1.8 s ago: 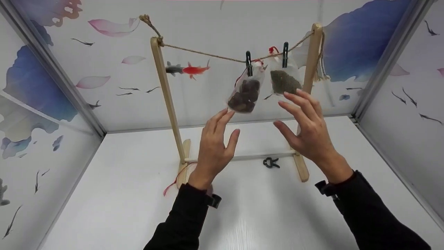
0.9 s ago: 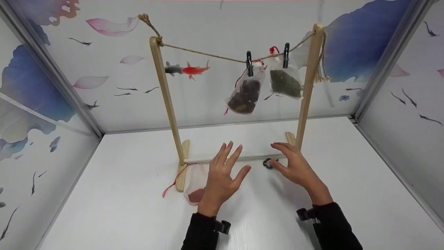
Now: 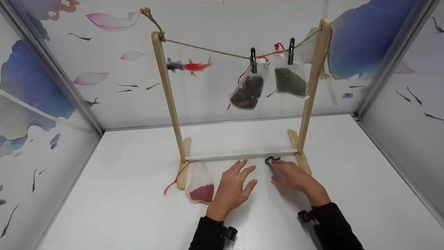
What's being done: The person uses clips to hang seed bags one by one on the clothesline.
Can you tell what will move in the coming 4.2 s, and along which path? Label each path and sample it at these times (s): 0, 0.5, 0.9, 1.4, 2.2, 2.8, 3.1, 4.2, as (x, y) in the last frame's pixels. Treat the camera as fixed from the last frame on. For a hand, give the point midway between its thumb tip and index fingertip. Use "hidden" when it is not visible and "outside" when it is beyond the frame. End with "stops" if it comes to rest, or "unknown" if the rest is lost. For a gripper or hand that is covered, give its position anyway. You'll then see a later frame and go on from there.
dark green clip: (271, 161) (271, 169) (271, 174) (270, 175) (255, 178) (254, 180) (253, 180) (247, 170)
left hand: (257, 174) (252, 178) (253, 181) (254, 183) (257, 176) (258, 181) (258, 182) (252, 172)
right hand: (274, 171) (276, 171) (275, 176) (277, 179) (264, 180) (263, 180) (262, 181) (259, 171)

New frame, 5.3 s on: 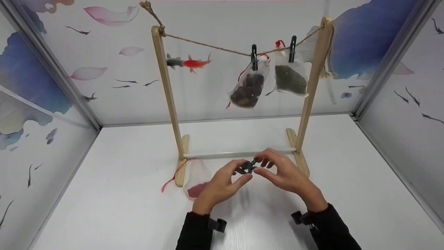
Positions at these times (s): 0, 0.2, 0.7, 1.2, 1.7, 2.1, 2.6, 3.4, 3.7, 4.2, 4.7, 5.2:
mesh bag of red seeds: (196, 180) (196, 180) (196, 180) (196, 180) (196, 180) (200, 182) (200, 182) (202, 186) (204, 189) (205, 190) (207, 186) (208, 178)
left hand: (254, 170) (254, 170) (254, 171) (234, 160) (206, 156) (196, 163) (198, 167) (197, 179) (199, 179) (203, 180) (203, 180) (205, 174)

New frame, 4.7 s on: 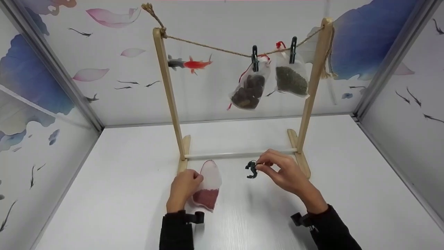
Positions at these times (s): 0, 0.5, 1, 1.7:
dark green clip: (253, 169) (253, 169) (252, 168) (235, 117)
mesh bag of red seeds: (208, 186) (209, 178) (209, 165) (208, 120)
left hand: (204, 180) (206, 174) (206, 163) (202, 119)
right hand: (259, 168) (261, 168) (259, 168) (244, 123)

